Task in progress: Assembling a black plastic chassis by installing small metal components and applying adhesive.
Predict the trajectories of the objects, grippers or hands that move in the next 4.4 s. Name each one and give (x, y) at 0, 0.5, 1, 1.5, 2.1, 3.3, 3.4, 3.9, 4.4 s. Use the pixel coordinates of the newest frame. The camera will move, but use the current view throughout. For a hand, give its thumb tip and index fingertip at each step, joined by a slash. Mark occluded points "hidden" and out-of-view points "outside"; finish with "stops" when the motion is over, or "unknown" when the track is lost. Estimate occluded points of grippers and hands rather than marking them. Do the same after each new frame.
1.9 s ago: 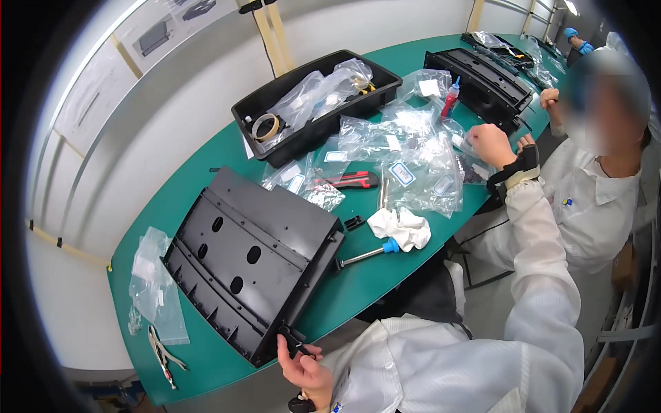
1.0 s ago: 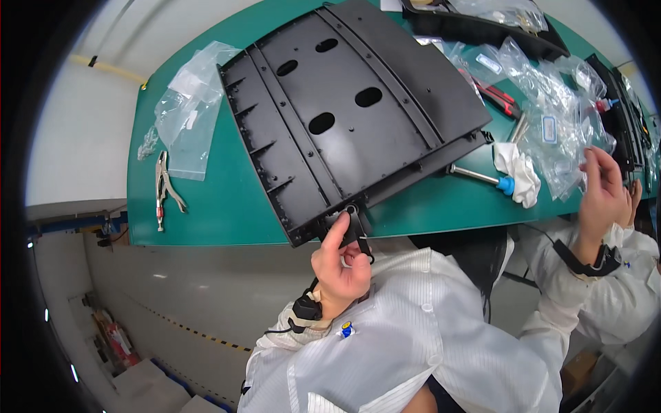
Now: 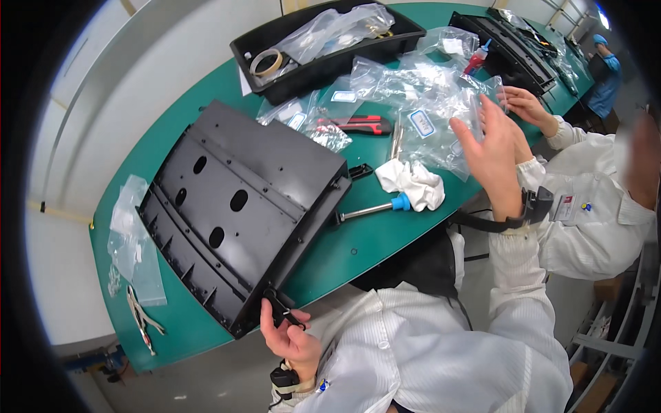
large clear bag with blue-edged label: (436, 134) (397, 141) (407, 139) stops
small clear bag of fasteners: hidden (454, 99) (454, 99) (446, 130) (448, 140) (447, 138) stops
left hand: (287, 324)/(260, 298) (278, 324)/(253, 299) (276, 327)/(252, 302) (273, 327)/(248, 301) (275, 323)/(251, 297) (278, 324)/(250, 297) stops
right hand: (460, 118)/(482, 95) (386, 150)/(392, 113) (450, 108)/(451, 91) (431, 151)/(439, 128) (456, 146)/(460, 138) (456, 142)/(459, 141) (459, 142)/(462, 141) (454, 140)/(462, 133) (454, 139)/(459, 139)

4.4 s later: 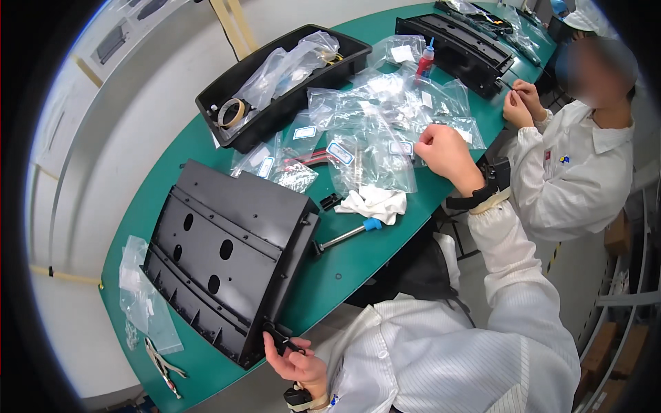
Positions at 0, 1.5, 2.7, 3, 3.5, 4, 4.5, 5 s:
small clear bag of fasteners: (405, 149) (422, 143) (422, 146) (420, 143) (414, 152) (417, 153) (395, 167) (356, 203)
left hand: (289, 351)/(259, 331) (287, 350)/(260, 331) (285, 351)/(260, 330) (289, 349)/(261, 330) (292, 350)/(265, 329) (290, 351)/(262, 329) (304, 345)/(270, 325) (316, 340)/(280, 322)
right hand: (420, 145)/(425, 143) (437, 141)/(435, 143) (429, 159)/(421, 151) (427, 162)/(418, 151) (440, 164)/(431, 161) (438, 160)/(437, 153) (445, 146)/(447, 144) (460, 130)/(460, 120)

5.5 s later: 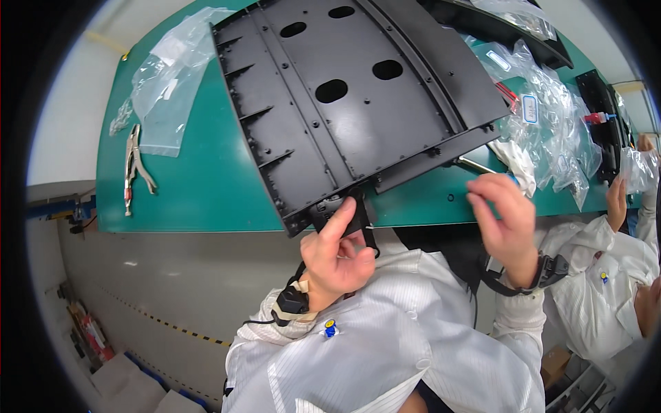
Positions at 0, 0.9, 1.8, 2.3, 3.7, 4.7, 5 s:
small black nut: hidden (454, 183) (467, 182) stops
left hand: (371, 252)/(341, 198) (364, 259)/(327, 202) (371, 258)/(333, 202) (368, 257)/(321, 204) (367, 257)/(321, 206) (343, 240)/(312, 200) (345, 238)/(312, 197)
right hand: (476, 197)/(476, 186) (462, 194)/(462, 183) (458, 219)/(456, 202) (461, 235)/(460, 225) (473, 195)/(478, 186) (589, 129)/(599, 139) (581, 109)/(585, 118)

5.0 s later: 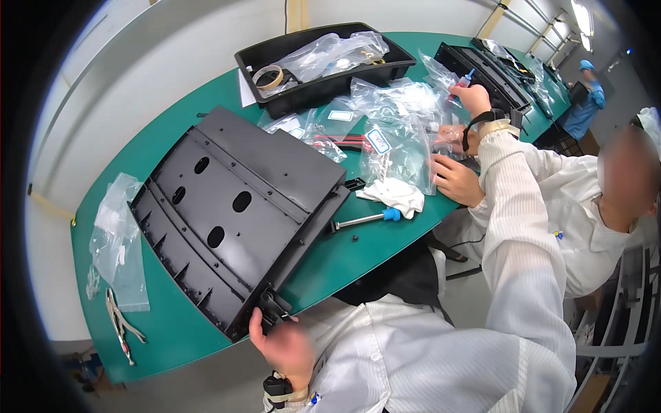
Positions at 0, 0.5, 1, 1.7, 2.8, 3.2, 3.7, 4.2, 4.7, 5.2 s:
red threadlocker bottle with blue nozzle: (463, 84) (457, 89) (456, 90) (456, 90) (456, 90) (456, 90) (456, 90) (470, 86) (473, 80) (475, 73)
left hand: (290, 327)/(252, 307) (296, 329)/(258, 309) (307, 331)/(259, 309) (311, 327)/(263, 307) (310, 330)/(262, 307) (312, 333)/(262, 311) (292, 334)/(254, 315) (290, 330)/(251, 312) (312, 327)/(264, 308) (323, 319)/(275, 298)
right hand: (449, 89)/(457, 93) (453, 78)/(466, 85) (378, 246)/(370, 240) (373, 241)/(374, 232) (381, 243)/(374, 238) (385, 242)/(377, 238) (480, 93)/(482, 89) (456, 93)/(463, 100) (475, 68)/(476, 69) (472, 65)/(475, 58)

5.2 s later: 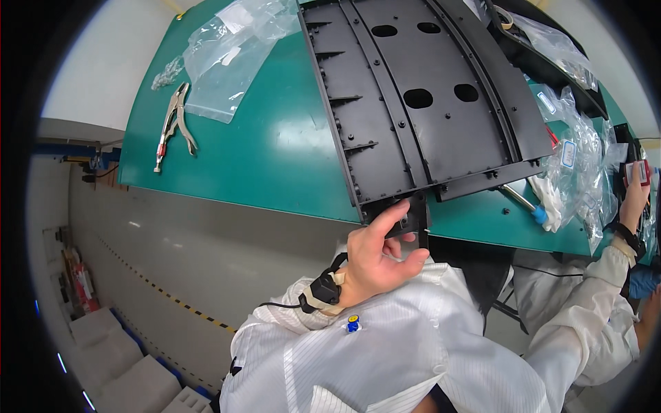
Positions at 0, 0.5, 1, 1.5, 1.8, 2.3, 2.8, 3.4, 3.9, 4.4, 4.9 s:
red threadlocker bottle with blue nozzle: (636, 173) (612, 156) (552, 209) (553, 193) (549, 198) (545, 206) (520, 203) (515, 202) (510, 201) stops
right hand: (636, 164)/(638, 161) (613, 177)/(617, 156) (571, 226)/(556, 188) (563, 201)/(549, 184) (559, 203)/(547, 187) (556, 217)/(550, 185) (532, 209)/(533, 189) (527, 212)/(532, 189) (520, 208)/(528, 187) (519, 208)/(525, 186) (513, 208)/(522, 189)

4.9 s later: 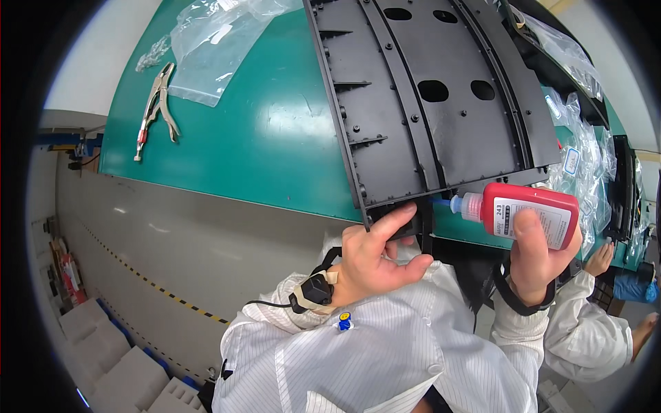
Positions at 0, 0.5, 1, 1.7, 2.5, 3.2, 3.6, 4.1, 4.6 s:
red threadlocker bottle with blue nozzle: (524, 215) (525, 215) (526, 217) (524, 222) (608, 221) (570, 119) (561, 126) (576, 127) (576, 127)
left hand: (427, 258)/(406, 204) (427, 258)/(408, 205) (427, 259)/(410, 206) (429, 259)/(407, 204) (402, 259)/(374, 204) (392, 248)/(358, 192) (393, 253)/(359, 196) (401, 257)/(367, 197) (415, 258)/(381, 197)
right hand: (521, 216)/(528, 195) (522, 216)/(529, 195) (519, 222)/(532, 197) (513, 227)/(530, 201) (609, 240)/(604, 196) (571, 128)/(577, 116) (559, 136)/(565, 124) (577, 185)/(584, 174) (512, 222)/(515, 215)

